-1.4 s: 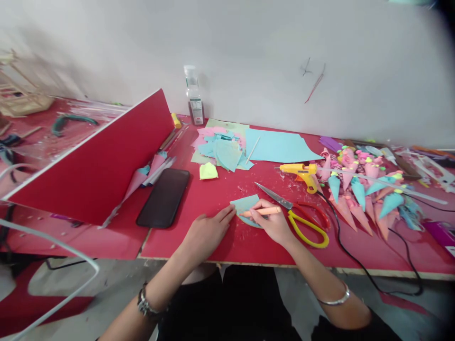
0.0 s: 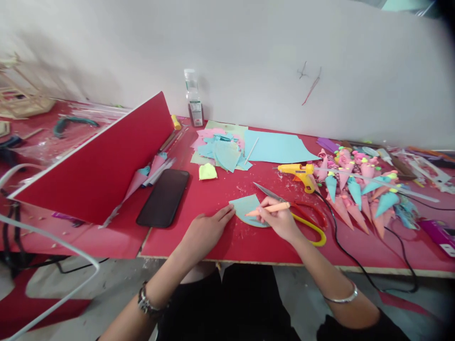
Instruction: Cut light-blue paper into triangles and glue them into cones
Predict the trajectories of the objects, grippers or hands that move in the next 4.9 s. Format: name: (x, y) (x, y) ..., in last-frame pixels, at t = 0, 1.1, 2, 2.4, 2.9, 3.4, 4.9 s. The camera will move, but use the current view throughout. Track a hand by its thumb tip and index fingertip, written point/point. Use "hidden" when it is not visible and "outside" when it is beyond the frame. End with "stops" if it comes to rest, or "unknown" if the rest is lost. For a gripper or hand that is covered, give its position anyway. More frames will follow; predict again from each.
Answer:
light-blue fan-shaped paper piece: (248, 208) (250, 212) (245, 212) (245, 212) (248, 216) stops
peach-colored pen: (270, 208) (272, 199) (266, 219) (265, 220) (273, 210) (276, 196) (274, 214)
left hand: (218, 222)/(235, 211) (219, 222)/(235, 212) (218, 224)/(237, 220) (218, 225)/(236, 221) (219, 224)/(235, 221) (220, 224)/(234, 222) (225, 230)/(236, 228)
right hand: (260, 207)/(261, 212) (262, 199)/(265, 205) (255, 220)/(257, 224) (254, 223)/(256, 227) (262, 211)/(265, 216) (267, 195)/(269, 200) (263, 213)/(267, 219)

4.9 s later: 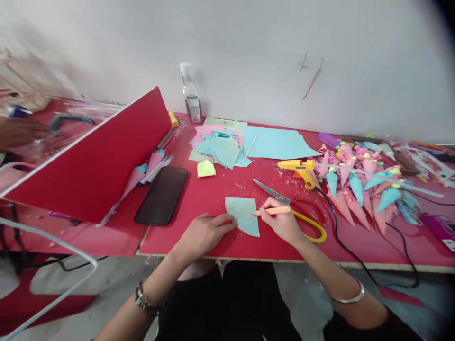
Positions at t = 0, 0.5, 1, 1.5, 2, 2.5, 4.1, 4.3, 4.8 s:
peach-colored pen: (272, 210) (274, 209) (264, 222) (269, 220) (274, 199) (287, 193) hidden (247, 232) (183, 135)
left hand: (223, 228)/(235, 225) (222, 227)/(232, 221) (222, 229)/(236, 224) (222, 228)/(235, 225) (222, 228)/(235, 225) (221, 227)/(236, 221) (243, 245)/(253, 245) (225, 217)/(231, 220) (177, 190)/(161, 173)
right hand: (261, 210)/(265, 216) (262, 207)/(263, 212) (252, 224)/(257, 229) (258, 221)/(262, 227) (263, 201)/(267, 206) (278, 188)/(270, 181) unknown

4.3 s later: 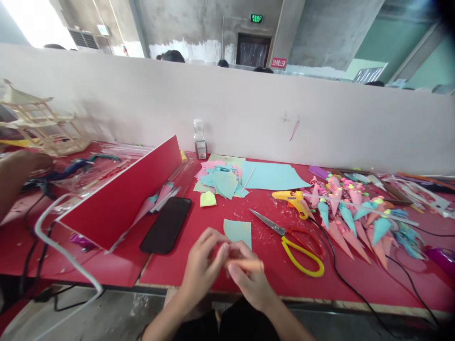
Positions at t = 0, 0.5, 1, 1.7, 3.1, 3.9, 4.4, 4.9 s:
light-blue fan-shaped paper piece: (239, 232) (238, 236) (237, 246) (225, 233) (232, 235) stops
peach-colored pen: (246, 264) (192, 171) stops
left hand: (223, 242)/(229, 246) (183, 218)/(171, 203) (203, 236)/(206, 214) (223, 240)/(227, 244) (231, 266)/(233, 265) (221, 258)/(223, 254) (221, 252)/(220, 255) (221, 251)/(218, 256)
right hand: (231, 264)/(227, 259) (247, 257)/(244, 242) (242, 269)/(241, 253) (244, 260)/(245, 239) (239, 269)/(232, 259) (241, 254)/(242, 261) stops

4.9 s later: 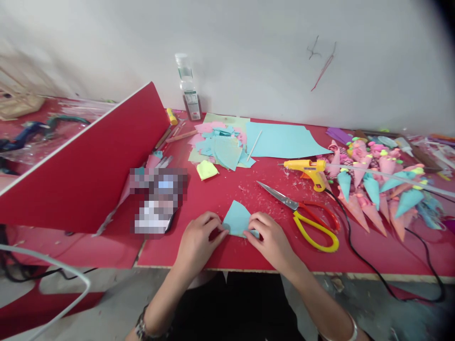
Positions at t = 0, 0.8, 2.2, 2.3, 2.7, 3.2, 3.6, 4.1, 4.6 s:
light-blue fan-shaped paper piece: (237, 220) (236, 220) (237, 221) (237, 220) (238, 221) (241, 224) (239, 224) (245, 235) (238, 233)
left hand: (225, 229)/(221, 234) (214, 230)/(220, 225) (240, 264)/(242, 240) (240, 265)/(242, 240) (240, 266)/(242, 239) (233, 242)/(235, 229) (228, 238)/(229, 239) (236, 267)/(244, 233) (244, 272)/(244, 245)
right hand: (248, 231)/(250, 236) (248, 230)/(251, 237) (248, 232)/(249, 236) (247, 233)/(248, 236) (257, 234)/(255, 230) (249, 246)/(251, 241) (250, 246)/(248, 245) (263, 226)/(253, 229) (252, 261)/(245, 246)

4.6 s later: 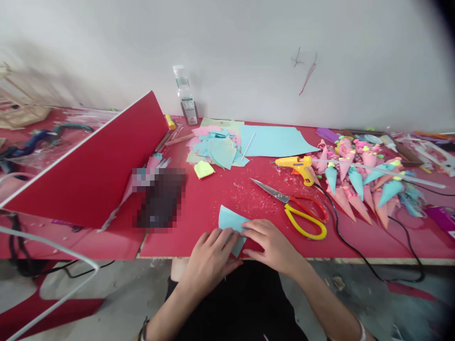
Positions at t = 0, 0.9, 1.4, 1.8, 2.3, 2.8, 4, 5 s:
left hand: (239, 261)/(238, 236) (233, 233)/(227, 239) (229, 228)/(226, 235) (230, 229)/(227, 235) (235, 234)/(228, 237) (227, 233)/(220, 234) (226, 259)/(229, 234) (227, 242)/(228, 241)
right hand: (245, 250)/(239, 236) (254, 228)/(248, 229) (250, 223)/(252, 227) (257, 221)/(256, 224) (252, 231)/(247, 230) (248, 227)/(250, 230) (256, 226)/(255, 228) (242, 237)/(237, 233)

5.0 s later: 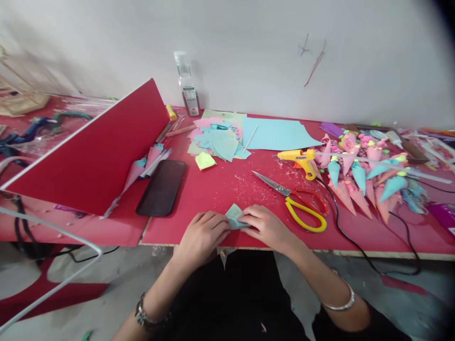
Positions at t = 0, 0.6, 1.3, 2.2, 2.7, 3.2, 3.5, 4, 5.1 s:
light-blue fan-shaped paper piece: (235, 217) (233, 215) (232, 215) (232, 216) (233, 211) (232, 218) (234, 219) (236, 212) (228, 198)
yellow hot glue gun: (301, 159) (301, 159) (301, 159) (301, 159) (301, 159) (301, 159) (301, 159) (301, 159) (303, 149)
left hand: (226, 232)/(228, 231) (224, 225)/(217, 231) (220, 225)/(213, 231) (215, 226)/(224, 216) (215, 227)/(224, 217) (210, 227)/(224, 215) (211, 227)/(228, 217) (225, 228)/(230, 216) (232, 235)/(230, 205)
right hand: (242, 227)/(237, 223) (236, 216)/(245, 221) (239, 214)/(243, 221) (238, 219)/(244, 212) (232, 240)/(224, 217) (245, 250)/(240, 219) (238, 225)/(232, 201) (246, 215)/(235, 207) (303, 159)/(303, 154)

